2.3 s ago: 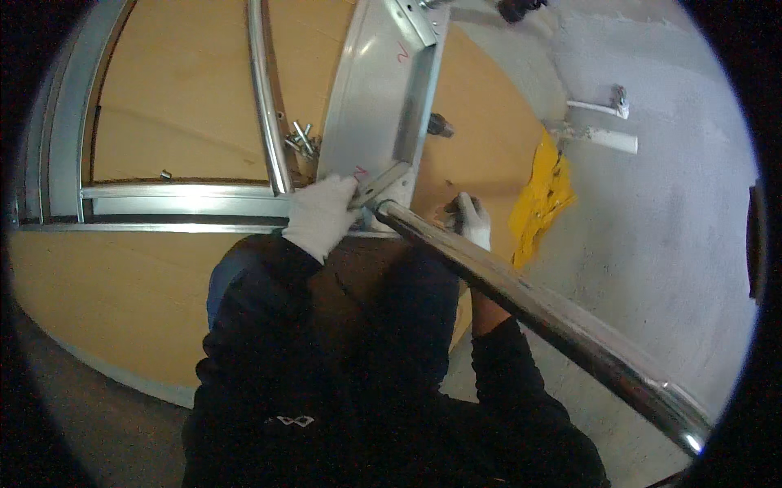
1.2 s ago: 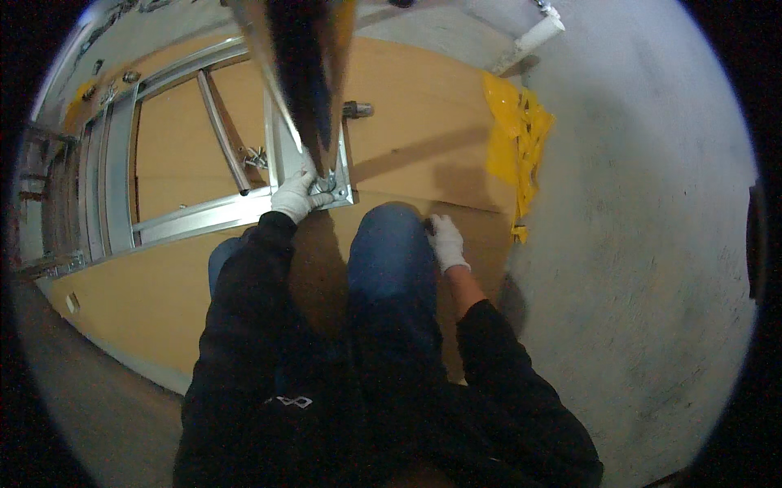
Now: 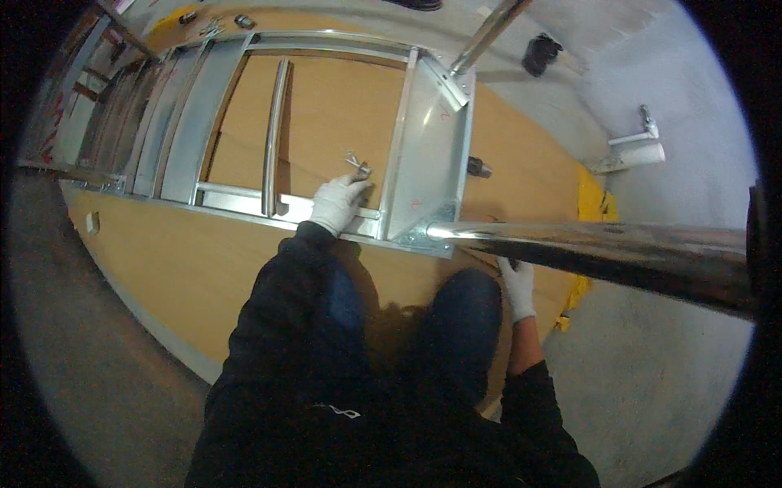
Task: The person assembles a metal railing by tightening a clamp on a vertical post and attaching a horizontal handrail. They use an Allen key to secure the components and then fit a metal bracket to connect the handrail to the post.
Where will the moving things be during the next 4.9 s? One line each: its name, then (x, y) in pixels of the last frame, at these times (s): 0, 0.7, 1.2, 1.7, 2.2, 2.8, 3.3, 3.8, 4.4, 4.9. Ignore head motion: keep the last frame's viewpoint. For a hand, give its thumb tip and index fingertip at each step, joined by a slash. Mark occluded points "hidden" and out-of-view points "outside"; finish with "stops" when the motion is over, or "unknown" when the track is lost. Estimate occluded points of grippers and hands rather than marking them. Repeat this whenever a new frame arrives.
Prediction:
shiny steel tube: (274, 137) (239, 127) (241, 135) stops
short steel bolt: hidden hidden hidden hidden hidden (461, 172) (451, 193) (439, 197) stops
left hand: (360, 198)/(369, 184) (261, 177)/(255, 166) (271, 184)/(266, 173) (274, 190)/(268, 178) (423, 181)/(427, 182) (466, 178)/(469, 184) (424, 233)/(435, 213) (426, 238)/(432, 222) stops
right hand: (500, 261)/(505, 254) (490, 269)/(495, 260) (492, 270)/(496, 263) (476, 240)/(480, 237) (464, 211)/(463, 202) (473, 193)/(475, 184) (464, 213)/(467, 206) (458, 222)/(458, 214) (452, 218)/(453, 212) (452, 219)/(453, 210)

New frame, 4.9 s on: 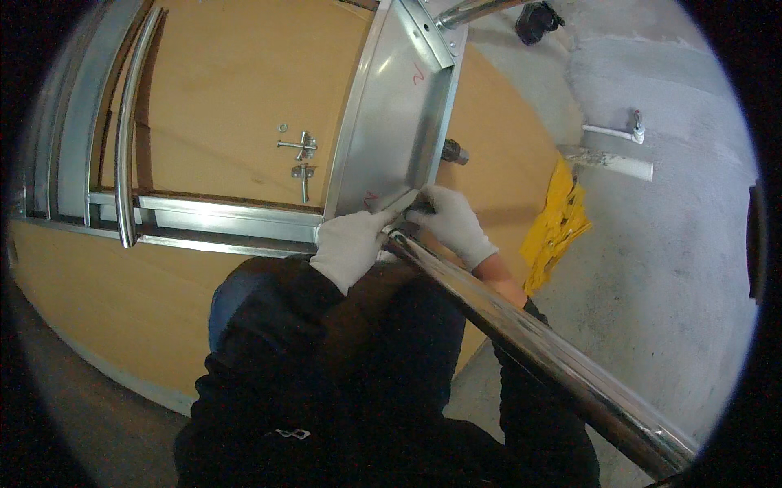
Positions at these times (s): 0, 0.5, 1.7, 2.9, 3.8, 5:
left hand: (381, 238)/(390, 218) (382, 235)/(389, 219) (382, 232)/(392, 217) (384, 232)/(392, 216) (383, 232)/(393, 217) (365, 190)/(367, 175)

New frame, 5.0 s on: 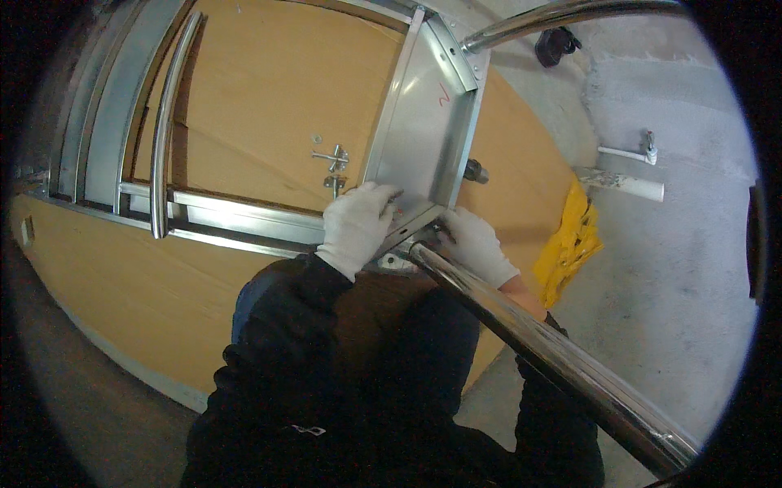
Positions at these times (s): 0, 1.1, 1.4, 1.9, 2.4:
small steel fastener: (328, 182) (330, 166) (330, 161) (422, 303) (424, 274)
left hand: (392, 204)/(394, 190) (342, 170)/(324, 164) (335, 162)/(316, 157) (419, 314)/(415, 305) (421, 292)/(414, 276)
right hand: (443, 230)/(445, 223) (438, 223)/(443, 216) (436, 227)/(440, 221) (426, 310)/(421, 297) (429, 281)/(423, 267)

